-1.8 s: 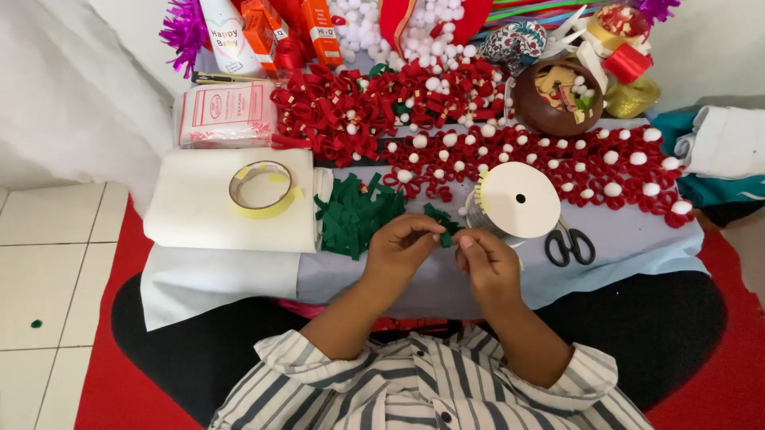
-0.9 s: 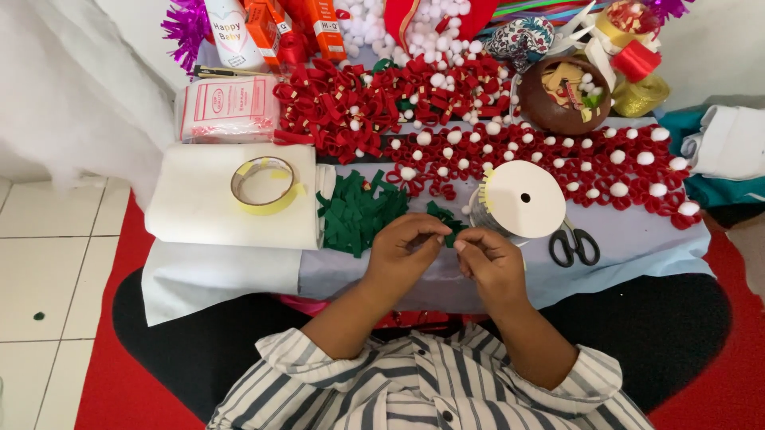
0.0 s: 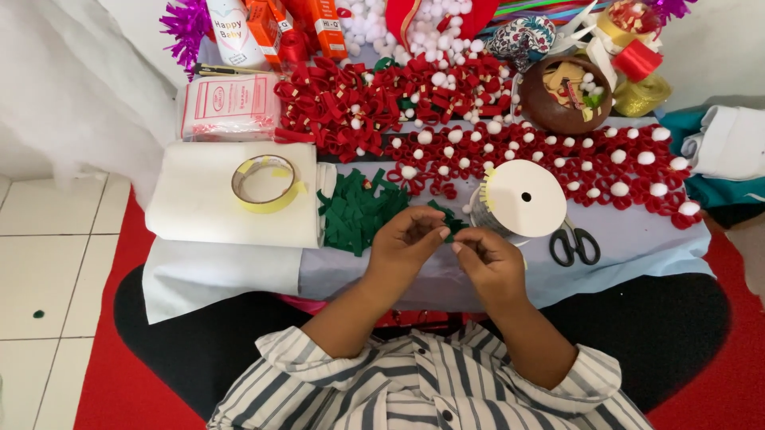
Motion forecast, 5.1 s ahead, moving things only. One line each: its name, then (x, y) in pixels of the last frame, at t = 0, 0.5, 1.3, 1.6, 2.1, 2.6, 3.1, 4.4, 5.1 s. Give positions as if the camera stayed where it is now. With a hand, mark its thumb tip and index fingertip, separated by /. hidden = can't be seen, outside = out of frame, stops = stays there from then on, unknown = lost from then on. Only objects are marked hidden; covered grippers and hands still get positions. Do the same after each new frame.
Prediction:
left hand: (448, 229)/(445, 215) (459, 244)/(460, 221) (450, 246)/(451, 247) (448, 247)/(454, 247) (446, 241)/(451, 245) (434, 233)/(439, 234) (450, 236)/(450, 236) (455, 242)/(456, 232) (448, 237)/(455, 236)
right hand: (461, 245)/(455, 239) (469, 241)/(464, 239) (509, 162)/(497, 159) (501, 168)/(493, 169) (506, 171)/(497, 172) (496, 222)/(490, 215) (469, 240)/(465, 237) (467, 241)/(463, 239) (465, 241)/(458, 244)

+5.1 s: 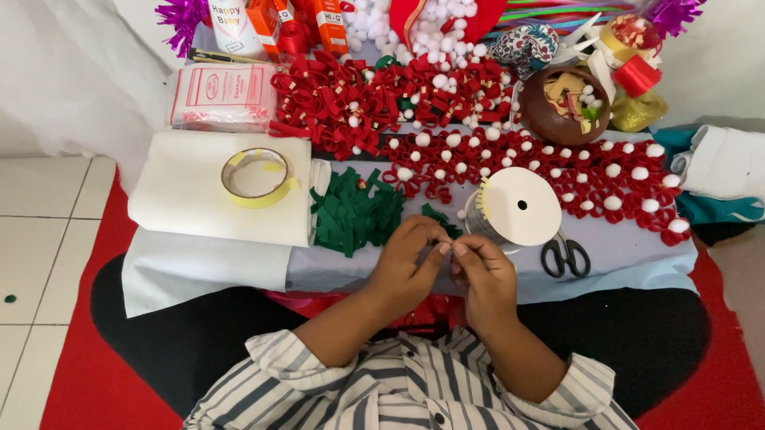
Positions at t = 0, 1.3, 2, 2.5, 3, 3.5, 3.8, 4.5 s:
small green felt strip: (451, 244) (456, 249) (448, 251) (451, 260) (448, 246) (447, 246) (445, 246) (455, 263)
left hand: (444, 240)/(452, 240) (449, 245)/(456, 243) (444, 246)/(453, 247) (444, 255)/(453, 255) (437, 236)/(446, 241) (439, 236)/(447, 242) (437, 237)/(446, 244) (450, 270)/(459, 251)
right hand: (460, 245)/(453, 247) (464, 245)/(458, 249) (451, 247)/(450, 248) (435, 273)/(448, 257) (455, 248)/(454, 243) (454, 247)/(452, 242) (452, 248)/(451, 244) (464, 276)/(466, 264)

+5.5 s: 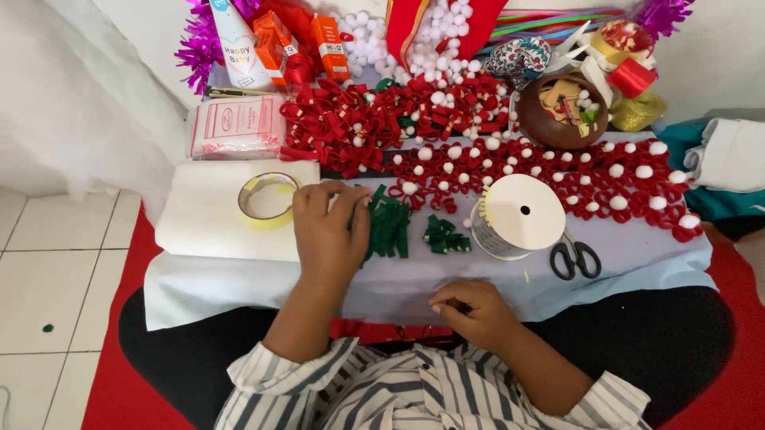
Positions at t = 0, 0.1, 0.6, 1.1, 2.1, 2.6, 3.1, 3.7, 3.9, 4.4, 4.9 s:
left hand: (363, 200)/(366, 188) (363, 203)/(364, 192) (399, 206)/(391, 194) (445, 241)/(451, 240) (456, 258)/(464, 253) (452, 257)/(456, 246) (456, 259)/(460, 253) (458, 263)/(457, 256) (451, 255)/(455, 252) (438, 249)/(452, 248) (440, 250)/(453, 247)
right hand: (439, 310)/(434, 306) (438, 310)/(433, 306) (433, 311)/(429, 306) (458, 275)/(447, 272) (467, 266)/(455, 262) (455, 274)/(451, 263) (464, 269)/(453, 261) (469, 265)/(461, 262) (472, 261)/(464, 258) (468, 262)/(478, 252) (462, 264)/(466, 257)

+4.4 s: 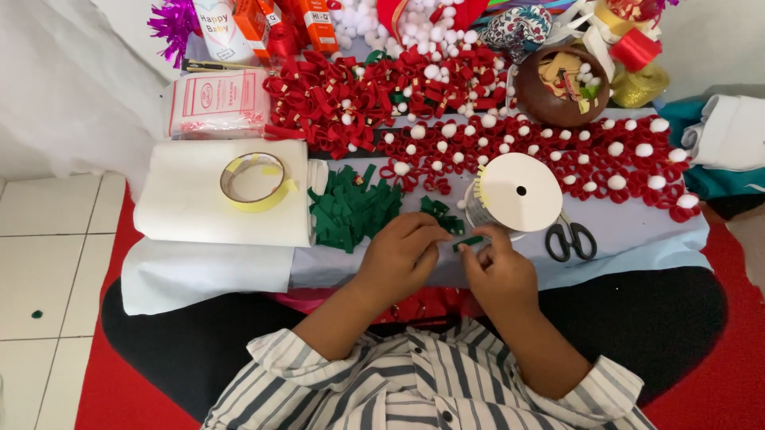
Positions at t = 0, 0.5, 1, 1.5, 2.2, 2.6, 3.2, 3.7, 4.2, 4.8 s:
small green felt strip: (467, 242) (460, 241) (451, 238) (453, 238) (457, 250) (447, 244) (448, 245) (445, 244) (432, 242) (437, 246)
left hand: (435, 235)/(450, 234) (437, 237)/(451, 233) (447, 244)/(448, 227) (449, 243)/(443, 219) (453, 251)/(450, 223) (440, 245)/(438, 222) (441, 246)/(443, 226) (437, 244)/(436, 222) (428, 243)/(408, 198) (429, 249)/(415, 207)
right hand: (466, 247)/(477, 237) (460, 250)/(464, 242) (459, 264)/(450, 236) (459, 259)/(464, 229) (465, 254)/(460, 248) (501, 202)/(501, 198) (490, 168)/(482, 174) (493, 178)/(485, 176) (464, 245)/(455, 242) (450, 240)/(454, 245)

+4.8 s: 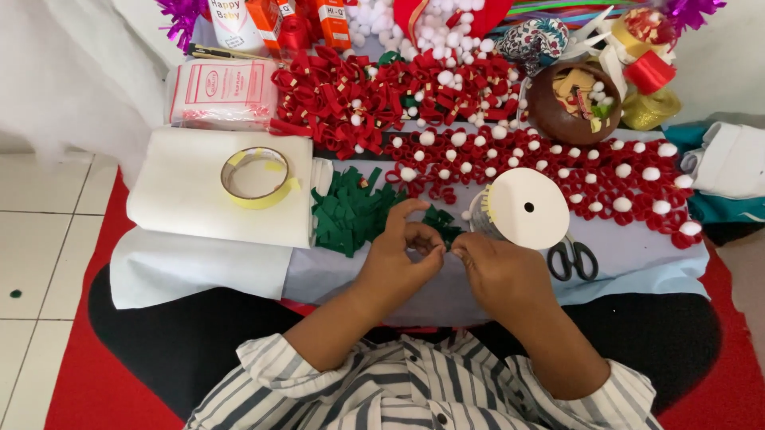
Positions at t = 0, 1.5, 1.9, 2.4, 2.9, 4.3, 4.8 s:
left hand: (437, 251)/(426, 207) (437, 261)/(440, 218) (438, 260)/(441, 219) (443, 244)/(438, 211) (451, 247)/(446, 215) (441, 240)/(437, 211) (442, 243)/(444, 219)

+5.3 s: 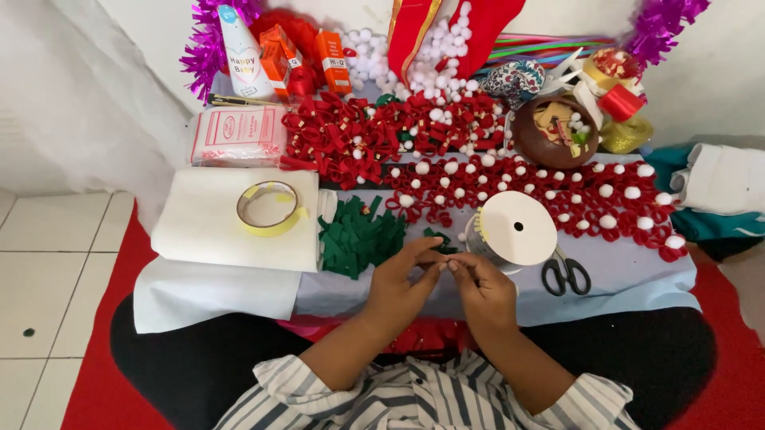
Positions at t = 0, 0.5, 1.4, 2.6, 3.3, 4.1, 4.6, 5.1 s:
small green felt strip: (447, 262) (453, 264) (451, 268) (449, 269) (446, 262) (435, 238) (442, 232) (442, 232)
left hand: (440, 265)/(440, 241) (448, 269)/(444, 245) (445, 264)/(452, 261) (442, 263)/(449, 259) (440, 262)/(445, 247) (424, 245)/(429, 227) (421, 239)/(433, 221) (392, 232)/(387, 228)
right hand: (455, 265)/(449, 259) (462, 265)/(450, 261) (456, 274)/(452, 270) (455, 272)/(455, 266) (454, 267)/(452, 265) (455, 272)/(456, 277) (454, 270)/(455, 280) (454, 272)/(457, 283)

